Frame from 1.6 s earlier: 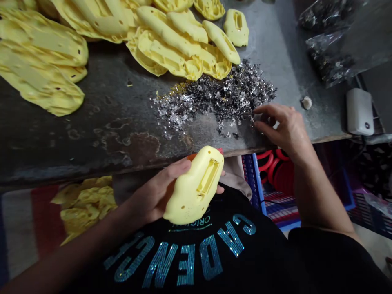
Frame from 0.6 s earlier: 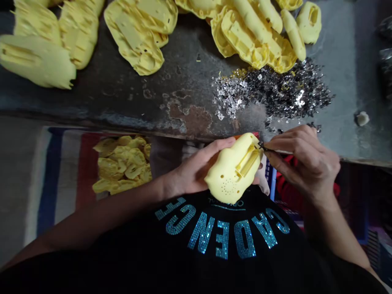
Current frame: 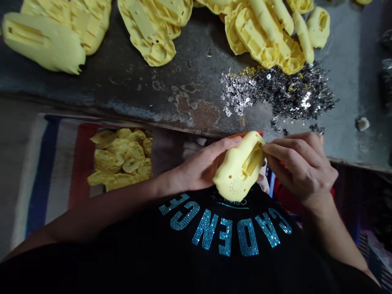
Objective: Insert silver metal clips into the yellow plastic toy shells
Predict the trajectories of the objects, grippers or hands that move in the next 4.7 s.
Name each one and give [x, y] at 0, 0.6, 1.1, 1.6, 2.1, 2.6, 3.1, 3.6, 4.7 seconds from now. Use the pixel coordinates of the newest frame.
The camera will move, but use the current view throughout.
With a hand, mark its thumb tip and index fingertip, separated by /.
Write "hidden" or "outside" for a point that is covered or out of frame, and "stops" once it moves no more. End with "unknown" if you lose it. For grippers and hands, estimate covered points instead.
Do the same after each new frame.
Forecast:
yellow plastic toy shell: [239, 167] [242, 167] [235, 167] [183, 140] [170, 129] [181, 132] [209, 150] [222, 163] [224, 162]
small silver metal clip: hidden hidden hidden hidden [231, 128] [232, 132] [227, 143] [232, 147] hidden
left hand: [248, 134]/[262, 135] [250, 149]/[256, 141] [233, 174]/[245, 153] [178, 156]/[192, 113] [148, 136]/[182, 101] [164, 139]/[193, 108] [184, 137]/[224, 133] [210, 147]/[244, 148] [207, 144]/[242, 141]
right hand: [265, 152]/[257, 148] [256, 156]/[259, 143] [246, 160]/[252, 150] [220, 148]/[221, 147] [234, 127]/[232, 129] [236, 131]/[235, 133] [228, 144]/[234, 144] [236, 148]/[232, 149] unknown

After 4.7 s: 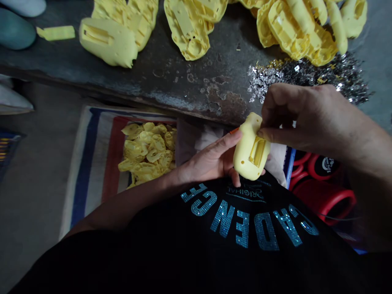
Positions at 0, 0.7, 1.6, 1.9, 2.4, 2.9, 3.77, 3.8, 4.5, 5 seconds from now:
yellow plastic toy shell: [252, 148] [255, 145] [266, 152] [259, 140] [258, 140] [254, 143] [257, 144] [256, 145] [193, 130] hidden
small silver metal clip: hidden hidden hidden [304, 122] [283, 133] [268, 135] hidden hidden hidden hidden
left hand: [242, 127]/[267, 131] [247, 134]/[264, 124] [260, 154]/[257, 145] [255, 136]/[264, 113] [253, 118]/[273, 133] [255, 121]/[272, 142] [257, 146]/[258, 118] [257, 147]/[257, 119] [185, 149]/[190, 133] [153, 148]/[151, 138]

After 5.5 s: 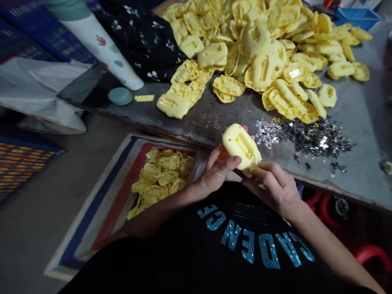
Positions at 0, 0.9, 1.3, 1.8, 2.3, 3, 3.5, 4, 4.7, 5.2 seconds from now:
yellow plastic toy shell: [241, 149] [259, 176] [259, 177] [265, 178] [265, 181] [264, 186] [265, 188] [264, 190] [269, 191] [261, 178]
small silver metal clip: hidden [305, 164] [322, 162] [320, 167] [286, 172] [285, 176] [286, 176] hidden hidden hidden
left hand: [240, 155]/[240, 126] [266, 154]/[281, 169] [266, 155]/[282, 172] [272, 157]/[288, 170] unknown
right hand: [251, 179]/[250, 175] [308, 165]/[307, 165] [321, 164]/[321, 169] [315, 169]/[317, 169] [286, 180]/[283, 177] [288, 184]/[281, 176] [285, 178]/[284, 169] [280, 181]/[283, 167] [279, 179]/[278, 172] [274, 172]/[277, 162]

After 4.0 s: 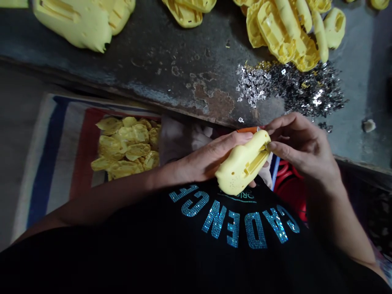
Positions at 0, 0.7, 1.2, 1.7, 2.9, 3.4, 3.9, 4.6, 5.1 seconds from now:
yellow plastic toy shell: [244, 163] [250, 163] [243, 150] hidden [241, 146] [240, 146] [241, 148] [241, 149] [238, 148]
left hand: [261, 132]/[270, 135] [269, 141]/[266, 139] [242, 151]/[255, 133] unknown
right hand: [264, 150]/[269, 131] [262, 147]/[262, 138] [257, 139]/[262, 125] [229, 139]/[232, 137] [258, 141]/[264, 144] [257, 143]/[263, 143] [256, 144]/[262, 143] [251, 141]/[260, 141] [258, 137]/[257, 133]

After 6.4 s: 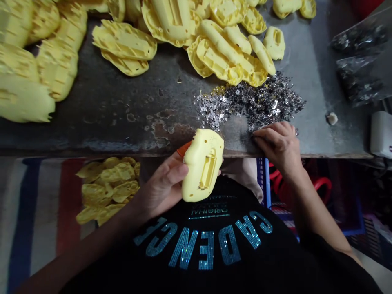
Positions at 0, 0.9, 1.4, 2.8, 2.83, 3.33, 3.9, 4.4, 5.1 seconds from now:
yellow plastic toy shell: [202, 166] [209, 168] [206, 176] [182, 179] [178, 180] [88, 192] hidden hidden hidden
yellow plastic toy shell: [21, 99] [21, 99] [21, 99] [21, 99] [21, 99] [21, 99] [37, 100] [116, 111] [225, 177]
small silver metal clip: [253, 136] [248, 149] [217, 163] hidden hidden hidden hidden hidden hidden
left hand: [191, 165]/[207, 143] [196, 157]/[220, 152] [187, 162]/[220, 157] [176, 206]/[188, 163] [172, 205]/[186, 164] [69, 212]/[110, 184] [47, 179]/[48, 164] [114, 123]/[133, 118] [218, 154]/[237, 150]
right hand: [257, 136]/[253, 137] [249, 150]/[246, 149] [225, 165]/[214, 169] [187, 172]/[180, 145] [185, 171]/[174, 146] [80, 173]/[43, 157] [95, 119]/[81, 113] [157, 156]/[154, 147] [297, 139]/[291, 137]

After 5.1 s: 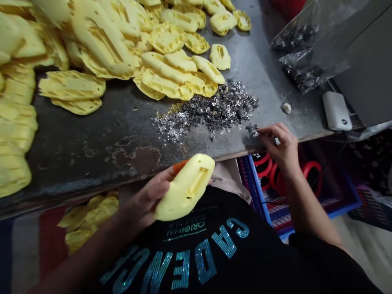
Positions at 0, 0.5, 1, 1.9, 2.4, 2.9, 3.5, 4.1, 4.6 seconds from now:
yellow plastic toy shell: [185, 188] [182, 189] [147, 207] [157, 208] [155, 211] [113, 185] [140, 177] [166, 186] [159, 196]
small silver metal clip: [257, 131] [232, 149] [196, 168] hidden hidden hidden hidden hidden hidden
small silver metal clip: hidden hidden hidden hidden hidden hidden [226, 143] [203, 165] [186, 175]
left hand: [171, 168]/[202, 158] [169, 171]/[210, 166] [152, 180]/[197, 172] [151, 199]/[195, 164] [153, 211]/[192, 180] [128, 219]/[130, 155] [126, 176]/[169, 160] [163, 171]/[200, 163] [158, 176]/[200, 163]
right hand: [258, 134]/[254, 134] [234, 152]/[233, 152] [205, 171]/[190, 173] [198, 182]/[196, 165] [198, 182]/[195, 170] [193, 164]/[192, 164] [228, 141]/[226, 144] [209, 166]/[203, 166] [193, 177]/[185, 182]

